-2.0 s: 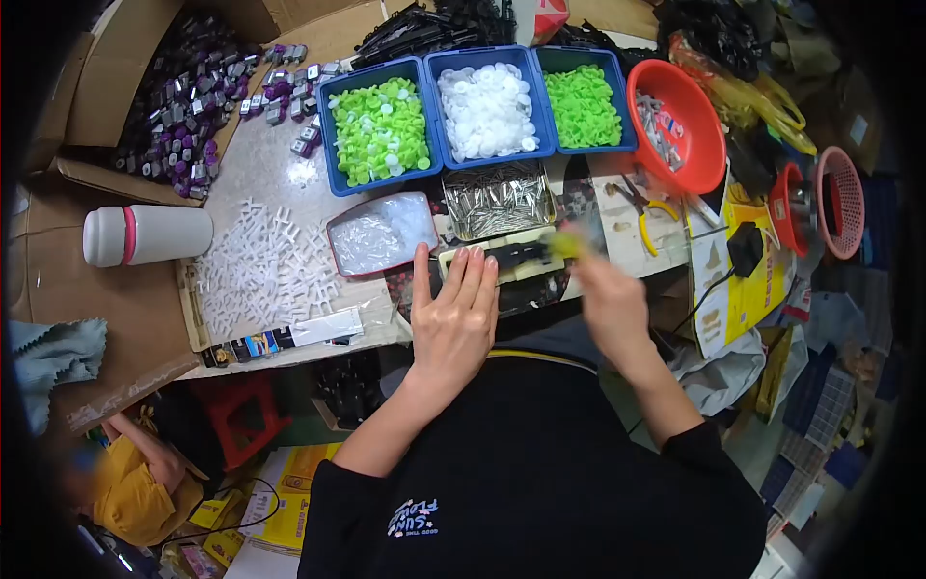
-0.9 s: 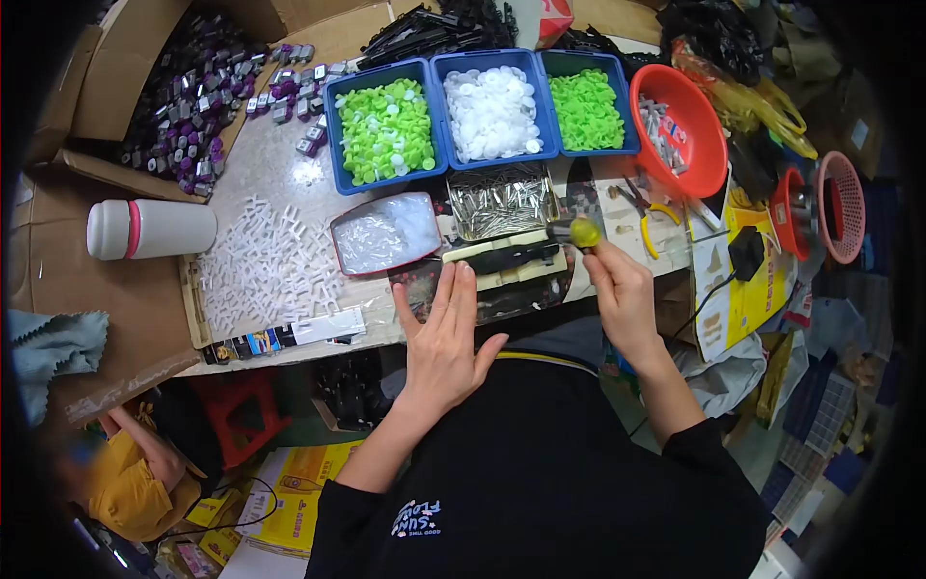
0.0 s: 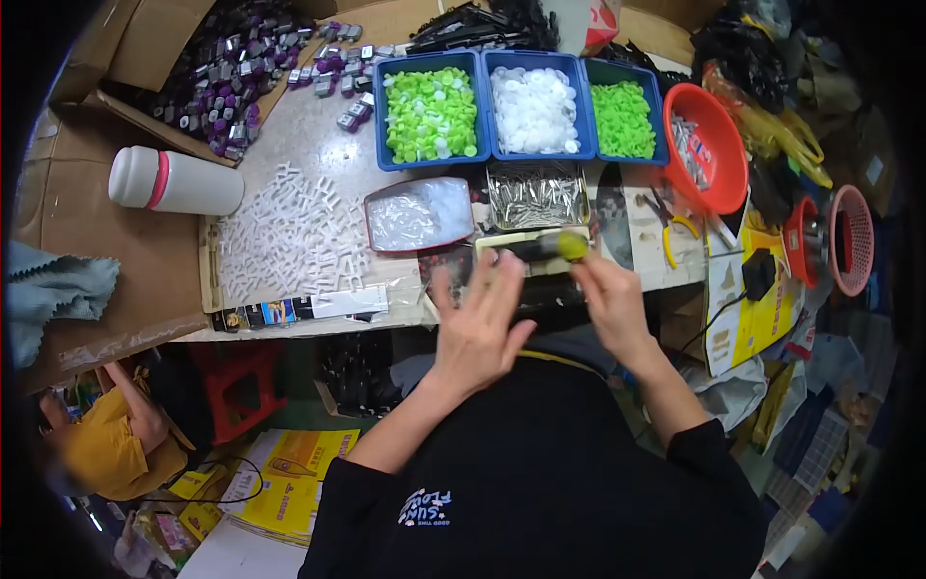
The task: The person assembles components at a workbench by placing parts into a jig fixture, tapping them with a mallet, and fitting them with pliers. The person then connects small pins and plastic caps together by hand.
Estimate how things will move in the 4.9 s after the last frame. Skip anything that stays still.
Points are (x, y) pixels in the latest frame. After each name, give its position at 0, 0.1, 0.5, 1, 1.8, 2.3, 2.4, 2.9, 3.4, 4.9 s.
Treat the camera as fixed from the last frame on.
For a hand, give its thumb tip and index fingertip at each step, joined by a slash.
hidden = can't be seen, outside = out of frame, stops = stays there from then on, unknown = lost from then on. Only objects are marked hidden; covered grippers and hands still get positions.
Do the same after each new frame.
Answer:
mallet with yellow-green tip and black handle: (600, 285) (600, 265) (556, 264) (628, 242) (621, 233) stops
yellow-handled pliers: (671, 224) (671, 224) (671, 224) (671, 224) (667, 235) (623, 276) (606, 277) (605, 283) (655, 235) hidden
assembled black gearbox: (532, 252) (527, 251) (531, 251) (536, 249) (526, 249) (533, 270) (529, 274) (563, 296) (472, 269) hidden
left hand: (526, 324)/(513, 261) (555, 331)/(548, 271) (557, 323)/(540, 273) (551, 293)/(554, 259) (537, 260)/(544, 234) (555, 285)/(557, 260) (550, 285)/(550, 261) (578, 315)/(581, 314) (444, 204)/(471, 206) (381, 405)/(360, 407)
right hand: (571, 278)/(568, 236) (578, 255)/(573, 218) (513, 256)/(495, 216) (630, 238)/(627, 200) (670, 259)/(687, 224) (621, 280)/(626, 249) (597, 286)/(598, 250) (592, 271)/(598, 259) (648, 246)/(665, 234) (576, 278)/(566, 268)

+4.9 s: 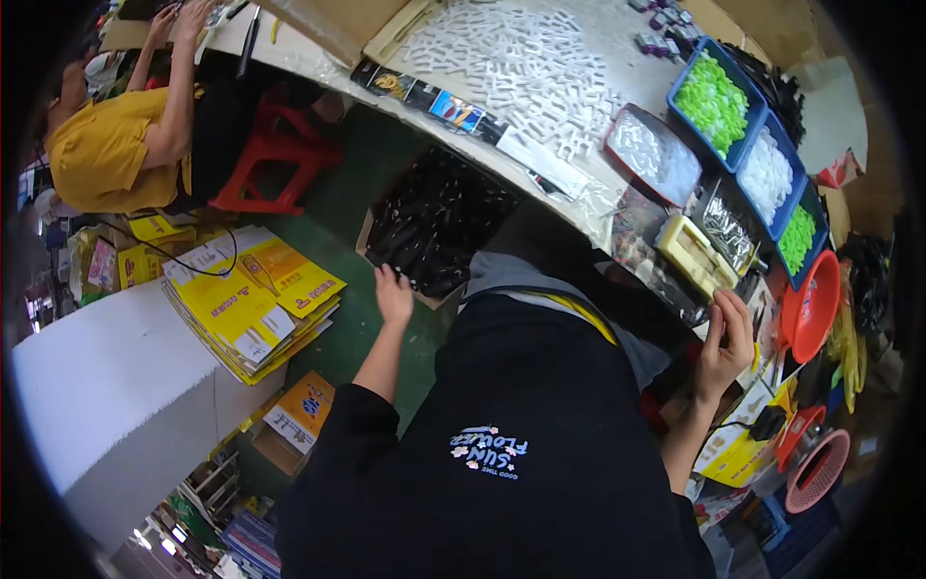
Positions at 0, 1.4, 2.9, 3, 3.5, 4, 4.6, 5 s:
black plastic housing half: hidden hidden hidden hidden hidden hidden outside (759, 54)
left hand: (407, 278)/(383, 265) (481, 224)/(475, 213) (464, 228)/(460, 214) (448, 233)/(442, 218) (533, 79)/(546, 58) (646, 55)/(656, 41) (647, 66)/(653, 48) (637, 61)/(651, 56)
right hand: (718, 308)/(719, 295) (724, 309)/(728, 296) (804, 216)/(810, 200) (806, 141)/(804, 127) (735, 58)/(724, 49) (705, 25)/(726, 33) outside (754, 58)/(752, 50)

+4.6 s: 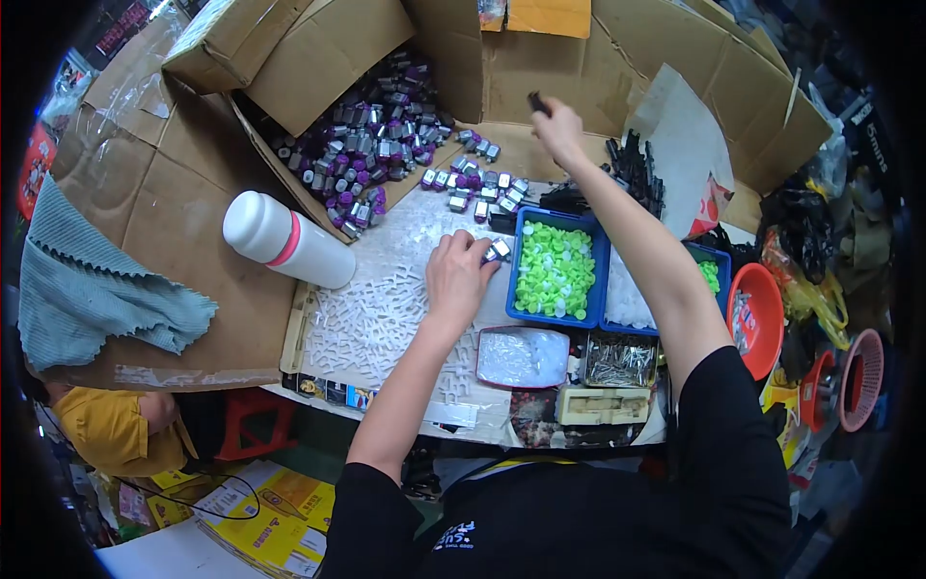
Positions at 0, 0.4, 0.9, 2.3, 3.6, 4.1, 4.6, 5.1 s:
black plastic housing half: (540, 106) (586, 147) (577, 142) (617, 412) (618, 416) (629, 422) stops
black plastic housing half: hidden hidden hidden (631, 420) hidden (628, 435) (552, 429) (560, 429)
small silver and purple motor: hidden hidden (498, 272) (560, 403) (577, 403) stops
small silver and purple motor: hidden hidden hidden (504, 296) (504, 296) (504, 296) (504, 296) (497, 275)
left hand: (487, 265)/(484, 246) (478, 265)/(487, 251) (497, 285)/(501, 268) (556, 408)/(555, 394) (566, 417)/(577, 407) (445, 262)/(442, 246) (466, 255)/(458, 257) (468, 260)/(461, 246)
right hand: (532, 113)/(537, 103) (583, 158)/(579, 147) (573, 151)/(578, 141) (620, 434)/(628, 415) (627, 434)/(621, 399) (621, 441)/(642, 420) (547, 440)/(545, 416) (583, 446)/(577, 431)

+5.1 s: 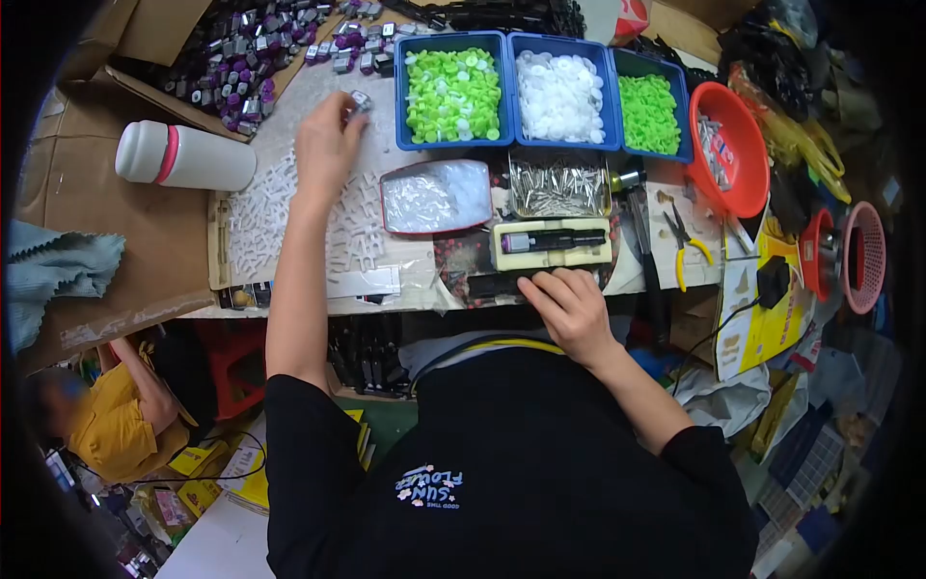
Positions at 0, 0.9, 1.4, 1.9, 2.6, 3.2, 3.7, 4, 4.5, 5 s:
black plastic housing half: (509, 284) (522, 288) (555, 282) stops
small silver and purple motor: (349, 114) (484, 284) hidden hidden hidden hidden hidden hidden hidden (483, 287)
thin metal pin: hidden hidden hidden hidden hidden (565, 168) (570, 207) (568, 210) (569, 210) (576, 175)
small white plastic gear: hidden hidden hidden hidden hidden (587, 132) (570, 195) (569, 199) (569, 199) (581, 150)
left hand: (362, 115)/(353, 104) (475, 299)/(475, 288) (479, 294)/(492, 275) (559, 186)/(561, 175) (568, 184)/(573, 158) (565, 173)/(566, 176) (569, 213)/(567, 215) (569, 218)/(563, 223) (567, 216)/(560, 218) (571, 183)/(569, 181)
right hand: (541, 301)/(526, 282) (531, 303)/(499, 280) (570, 228)/(563, 208) (450, 82)/(455, 79) (427, 97)/(422, 92) (589, 136)/(590, 129) (581, 195)/(574, 192) (582, 199)/(573, 197) (578, 193)/(578, 189) (589, 148)/(581, 147)

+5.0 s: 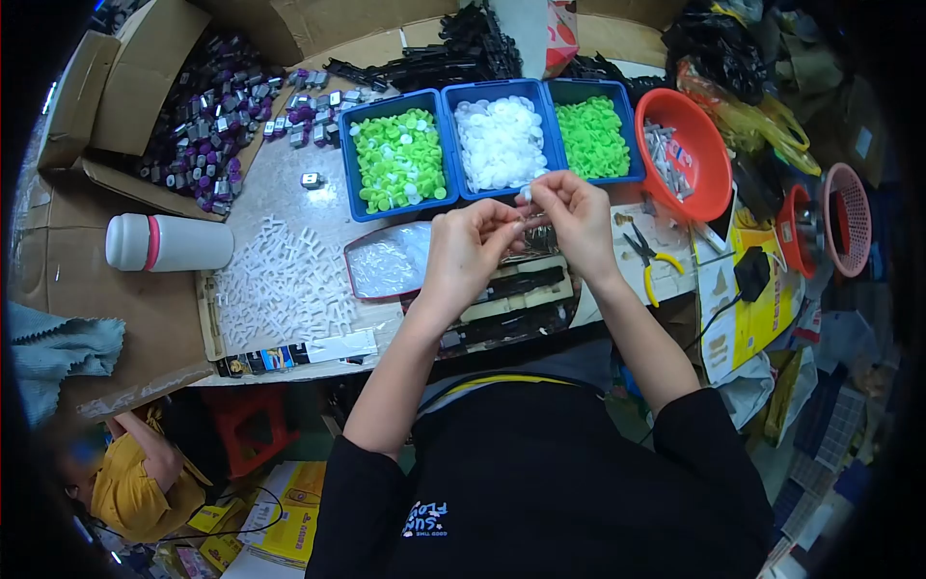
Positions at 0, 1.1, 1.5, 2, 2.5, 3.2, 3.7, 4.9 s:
thin metal pin: (524, 219) (499, 293) (495, 294) (495, 294) (487, 295) (494, 290) (489, 294) (486, 292)
small white plastic gear: (527, 193) (504, 264) (495, 290) (498, 288) (490, 290) (495, 286) (488, 290) hidden
left hand: (520, 228)/(518, 225) (494, 302)/(488, 302) (489, 303)/(481, 304) (483, 305)/(474, 302) (480, 306)/(472, 307) (494, 302)/(484, 300) (485, 302)/(470, 300) (475, 302)/(477, 302)
right hand: (534, 189)/(526, 189) (506, 286)/(508, 278) (507, 287)/(508, 280) (512, 286)/(522, 284) (504, 289)/(512, 288) (507, 285)/(512, 280) (505, 284)/(508, 281) (498, 287)/(504, 279)

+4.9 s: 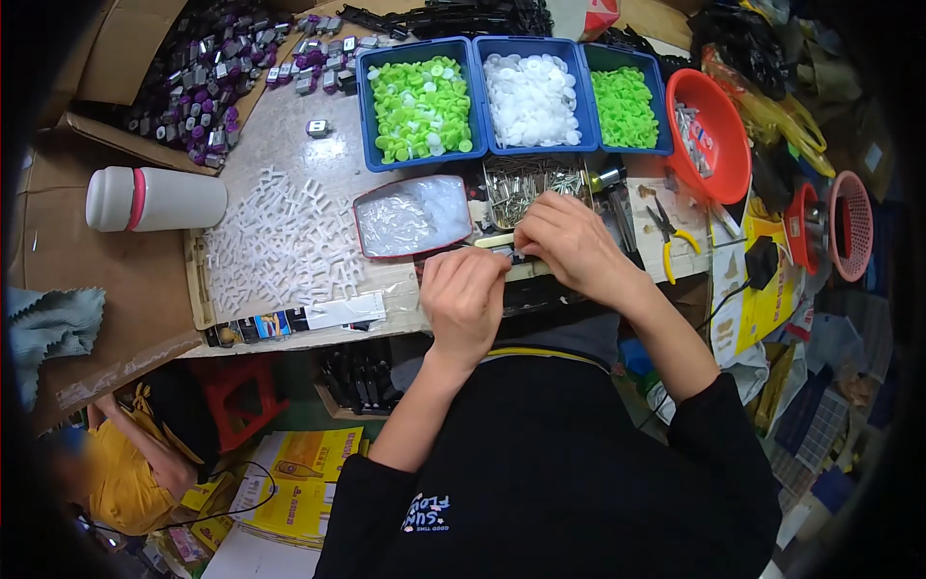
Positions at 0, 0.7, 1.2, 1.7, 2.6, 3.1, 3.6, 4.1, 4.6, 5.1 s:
small white plastic gear: hidden hidden hidden (501, 109) (499, 208) (537, 287) (529, 251) hidden hidden hidden
thin metal pin: hidden hidden hidden (503, 230) (505, 239) (536, 293) hidden hidden hidden hidden
left hand: (498, 267)/(503, 266) (500, 266)/(501, 269) (524, 249)/(523, 238) (491, 245)/(495, 234) (497, 242)/(476, 231) (534, 300)/(504, 296) (514, 238)/(504, 213) (523, 235)/(535, 205) (519, 232)/(521, 201) (508, 236)/(484, 206)
right hand: (523, 251)/(531, 243) (527, 253)/(533, 243) (538, 113)/(535, 103) (508, 115)/(510, 109) (516, 205)/(510, 202) (548, 299)/(546, 285) (541, 256)/(549, 248) (542, 258)/(540, 247) (539, 265)/(538, 254) (613, 84)/(620, 88)

